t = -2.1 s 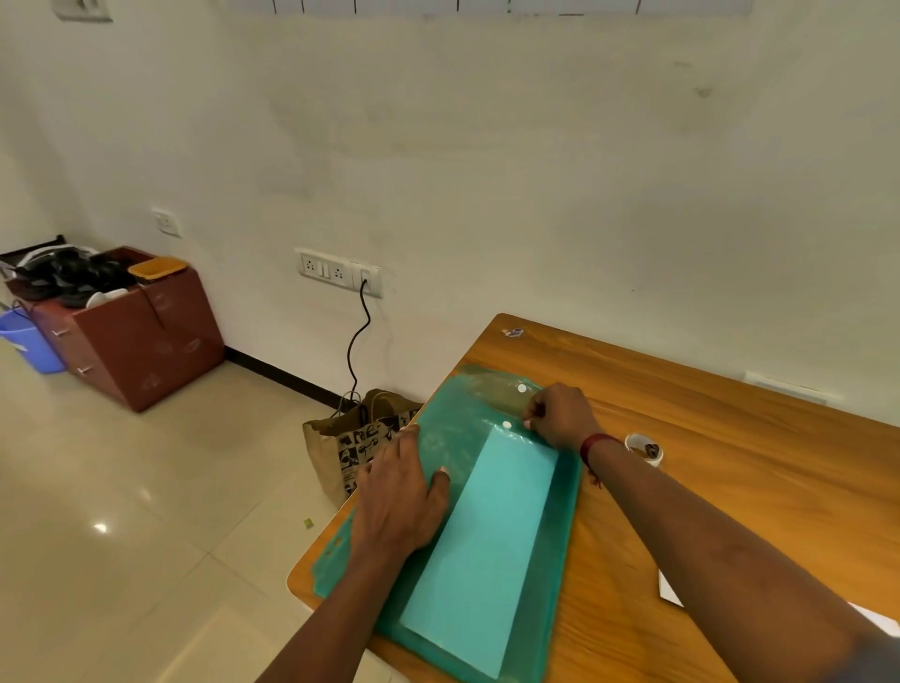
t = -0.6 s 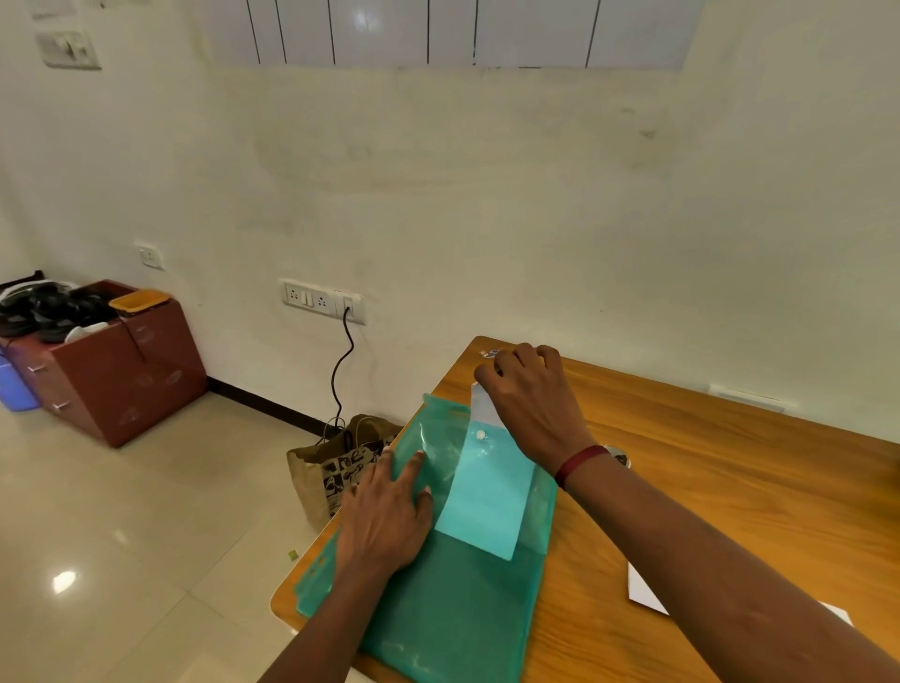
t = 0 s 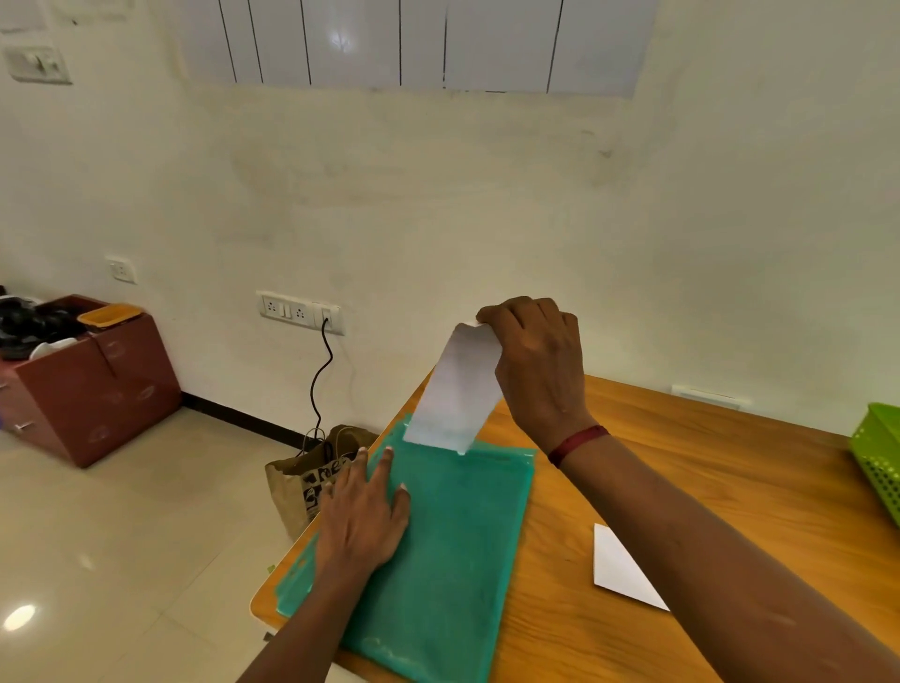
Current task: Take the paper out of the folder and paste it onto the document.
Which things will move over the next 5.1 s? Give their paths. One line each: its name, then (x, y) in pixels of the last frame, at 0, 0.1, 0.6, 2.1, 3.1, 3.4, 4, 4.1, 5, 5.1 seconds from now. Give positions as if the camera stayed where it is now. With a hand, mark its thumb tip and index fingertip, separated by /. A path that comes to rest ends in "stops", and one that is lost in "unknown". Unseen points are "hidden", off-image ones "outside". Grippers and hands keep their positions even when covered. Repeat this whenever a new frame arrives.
white envelope with yellow flap strip: (460, 387) (453, 378) (481, 480) (634, 571) (650, 558) (658, 550) (635, 559) stops
left hand: (402, 482)/(381, 447) (400, 482)/(373, 443) (397, 490)/(370, 443) (701, 648)/(700, 536) (694, 623)/(695, 545) (678, 617)/(680, 529) (653, 605)/(673, 531) (655, 608)/(673, 533) (632, 601)/(661, 518) (632, 604)/(659, 516)
right hand: (527, 338)/(492, 317) (529, 348)/(505, 323) (570, 483)/(570, 468) (735, 580)/(767, 555) (766, 618)/(773, 607) (756, 599)/(743, 580) (730, 636)/(731, 601) (723, 637)/(722, 596) (758, 615)/(797, 608) (756, 619)/(781, 615)

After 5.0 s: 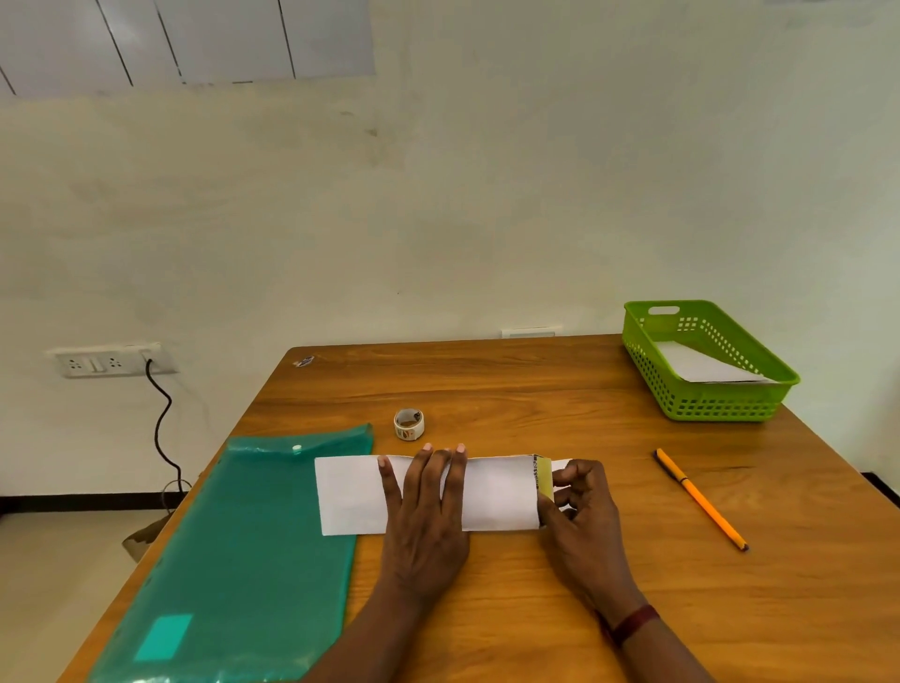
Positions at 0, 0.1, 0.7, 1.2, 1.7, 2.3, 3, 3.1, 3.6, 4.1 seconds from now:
white envelope with yellow flap strip: (433, 494) (430, 496) (431, 495) (413, 489) (400, 489) (397, 485) (393, 489) (393, 489) (395, 489) (400, 488)
folded white paper: (561, 469) (561, 469) (561, 469) (561, 469) (477, 496) (523, 473) (563, 466) (562, 469) (563, 480) (561, 485)
left hand: (454, 529)/(456, 450) (454, 531)/(454, 449) (456, 523)/(450, 446) (441, 514)/(423, 444) (415, 517)/(410, 446) (407, 504)/(407, 440) (410, 506)/(405, 443) (410, 504)/(407, 442) (416, 505)/(417, 444) (414, 505)/(421, 443)
right hand: (540, 499)/(554, 482) (538, 503)/(544, 493) (511, 507)/(503, 490) (546, 481)/(551, 469) (524, 500)/(522, 463) (546, 482)/(551, 453) (609, 455)/(602, 451) (602, 455)/(596, 454) stops

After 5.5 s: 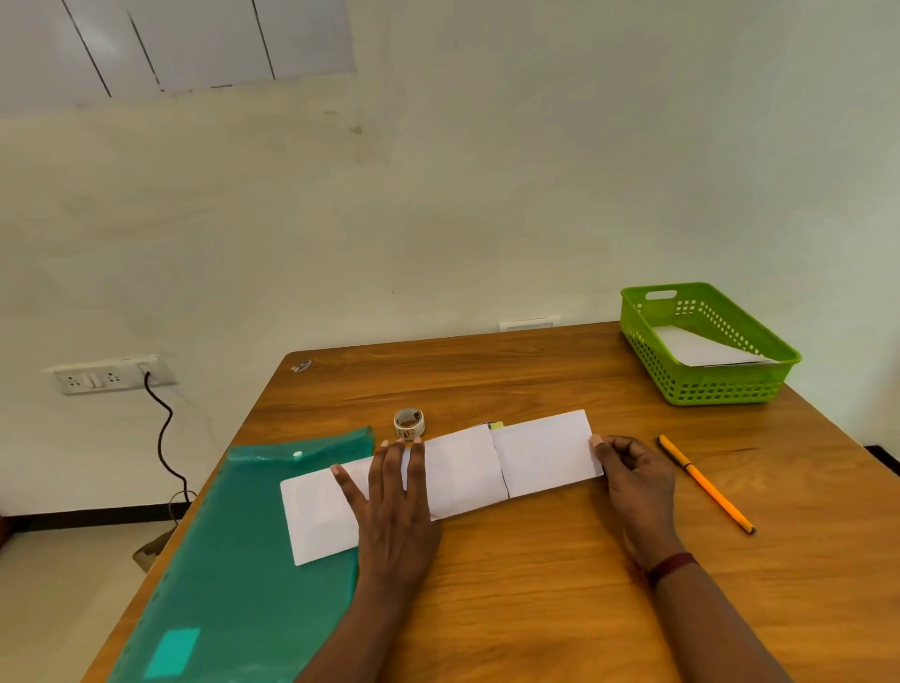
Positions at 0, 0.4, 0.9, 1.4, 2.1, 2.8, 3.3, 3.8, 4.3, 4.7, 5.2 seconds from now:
white envelope with yellow flap strip: (397, 491) (409, 489) (458, 481) (472, 467) (510, 447) (517, 448) (521, 453) (514, 451) (519, 461) (525, 461) (531, 450)
left hand: (423, 521)/(415, 444) (430, 522)/(426, 445) (482, 519)/(470, 433) (533, 489)/(479, 405) (499, 348)/(495, 342) (494, 351)/(490, 335) (492, 342)/(493, 336) (492, 341)/(493, 336) (497, 345)/(499, 342) (493, 348)/(496, 342) (471, 342)/(482, 338)
right hand: (597, 441)/(594, 441) (588, 445)/(569, 447) (584, 446)/(557, 449) (555, 426)/(551, 410) (540, 362)/(562, 303) (530, 341)/(531, 330) (558, 335)/(575, 310) (565, 353)/(569, 326) (555, 340)/(573, 308) (564, 349)/(567, 312) (537, 393)/(569, 334)

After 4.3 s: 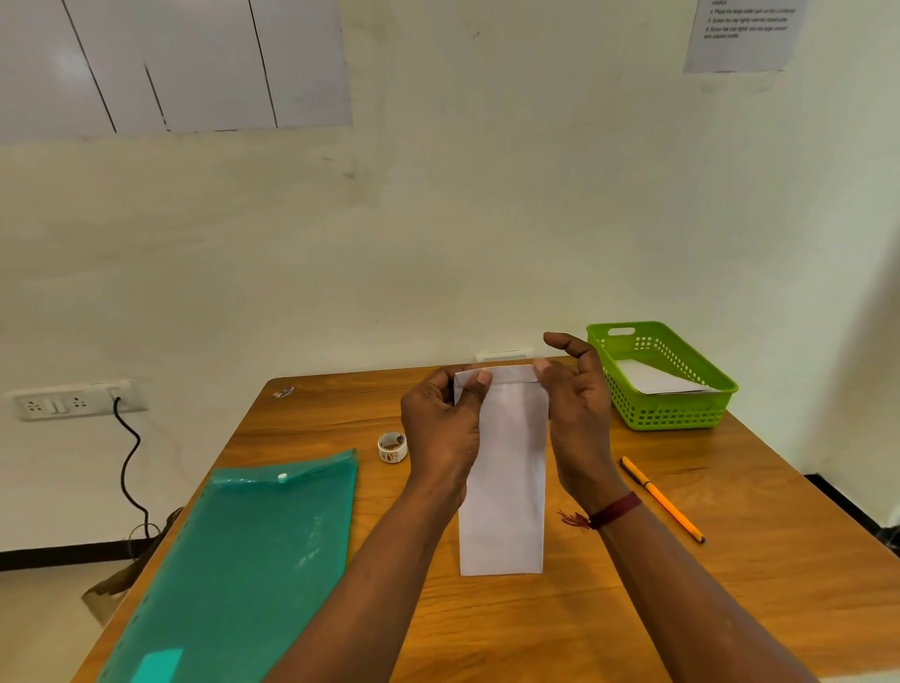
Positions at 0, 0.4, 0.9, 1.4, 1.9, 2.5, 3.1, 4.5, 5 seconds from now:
white envelope with yellow flap strip: (502, 469) (506, 469) (511, 460) (514, 415) (522, 477) (501, 514) stops
left hand: (482, 369)/(484, 366) (478, 372)/(481, 367) (460, 366)/(469, 362) (441, 398)/(448, 383) (430, 460)/(428, 451) (415, 500)/(398, 491) (485, 520)/(476, 480) (404, 457)/(399, 437) (397, 462)/(401, 436)
right hand: (531, 365)/(546, 338) (539, 373)/(541, 342) (517, 411)/(543, 361) (555, 439)/(548, 422) (540, 503)/(521, 473) (498, 545)/(509, 487) (494, 524)/(491, 483) (523, 509)/(529, 475) (523, 513)/(534, 497)

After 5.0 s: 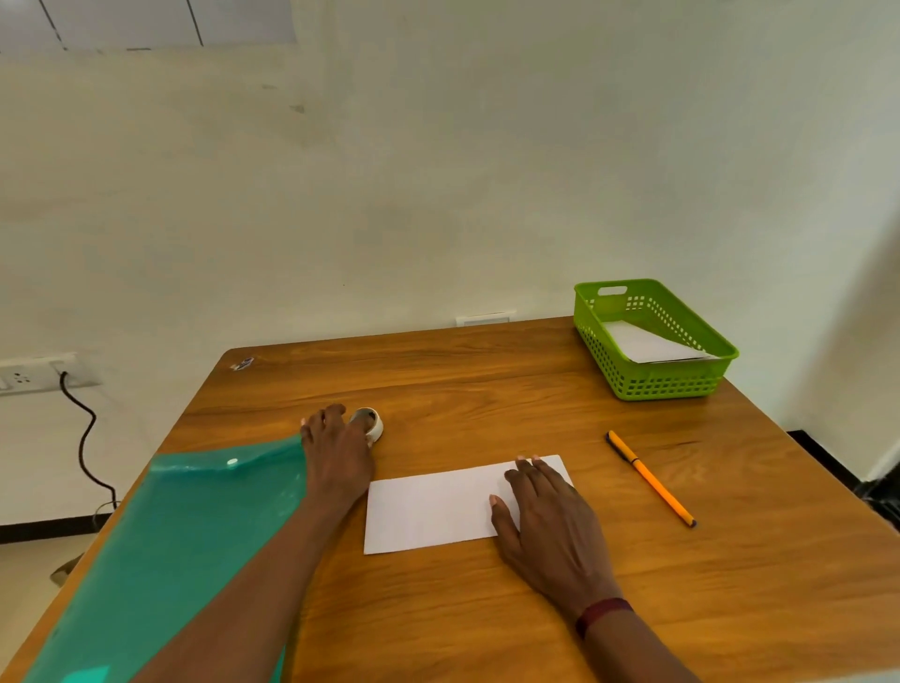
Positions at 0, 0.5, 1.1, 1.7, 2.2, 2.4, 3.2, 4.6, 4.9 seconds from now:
small roll of stickers: (366, 425) (412, 452) (443, 489) (440, 493) (441, 494) (442, 493) (446, 494) (452, 494) (454, 492)
left hand: (361, 443)/(367, 414) (424, 459)/(410, 441) (458, 494)/(460, 494) (460, 506)/(458, 497) (459, 507)/(454, 500) (457, 506)/(453, 502) (463, 512)/(458, 499) (462, 501)/(456, 504) (459, 501)/(457, 497)
right hand: (497, 501)/(511, 481) (491, 508)/(494, 481) (474, 489)/(466, 464) (467, 498)/(463, 489) (470, 498)/(462, 493) (468, 498)/(461, 495) (471, 493)/(467, 489) (478, 486)/(484, 467) (482, 483)/(480, 477)

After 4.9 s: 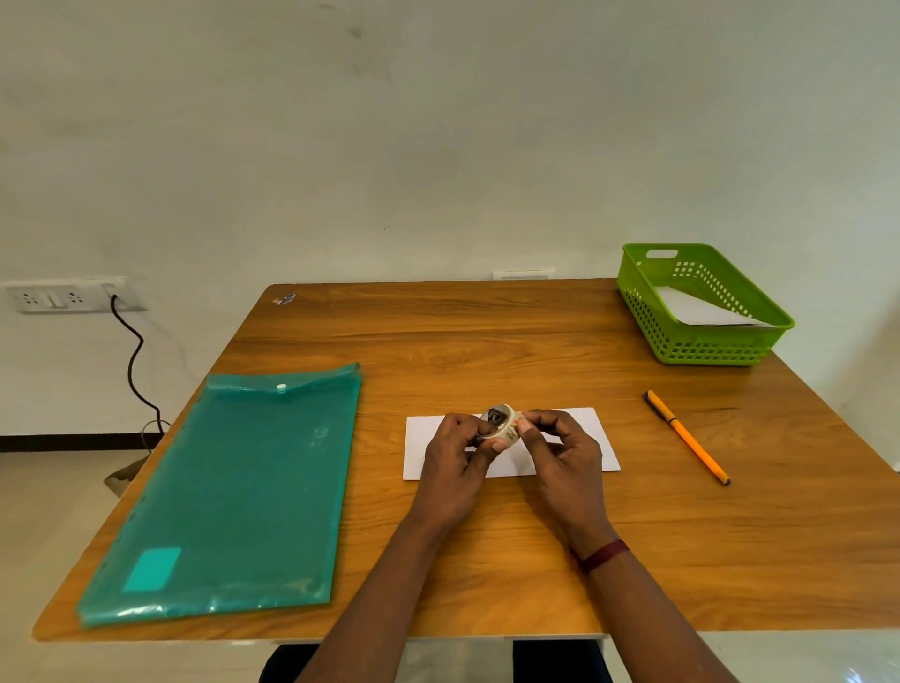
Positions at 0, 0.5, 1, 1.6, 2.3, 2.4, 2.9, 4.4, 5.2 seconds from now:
small roll of stickers: (502, 425) (505, 427) (505, 432) (497, 431) (497, 431) (498, 431) (487, 418) (394, 378) (394, 378)
small sticker: hidden hidden hidden hidden hidden hidden (518, 423) (521, 424) (591, 417)
left hand: (501, 438)/(499, 435) (491, 427)/(496, 434) (496, 426)/(495, 445) (486, 415)/(488, 444) (481, 417)/(486, 444) (481, 416)/(486, 443) (466, 409)/(480, 418) (467, 401)/(458, 383) (590, 435)/(583, 416)
right hand: (524, 424)/(522, 418) (522, 421)/(523, 410) (521, 424)/(521, 422) (518, 433)/(516, 428) (516, 437)/(515, 433) (515, 437)/(514, 433) (529, 426)/(530, 414) (531, 423)/(531, 416) (596, 408)/(590, 408)

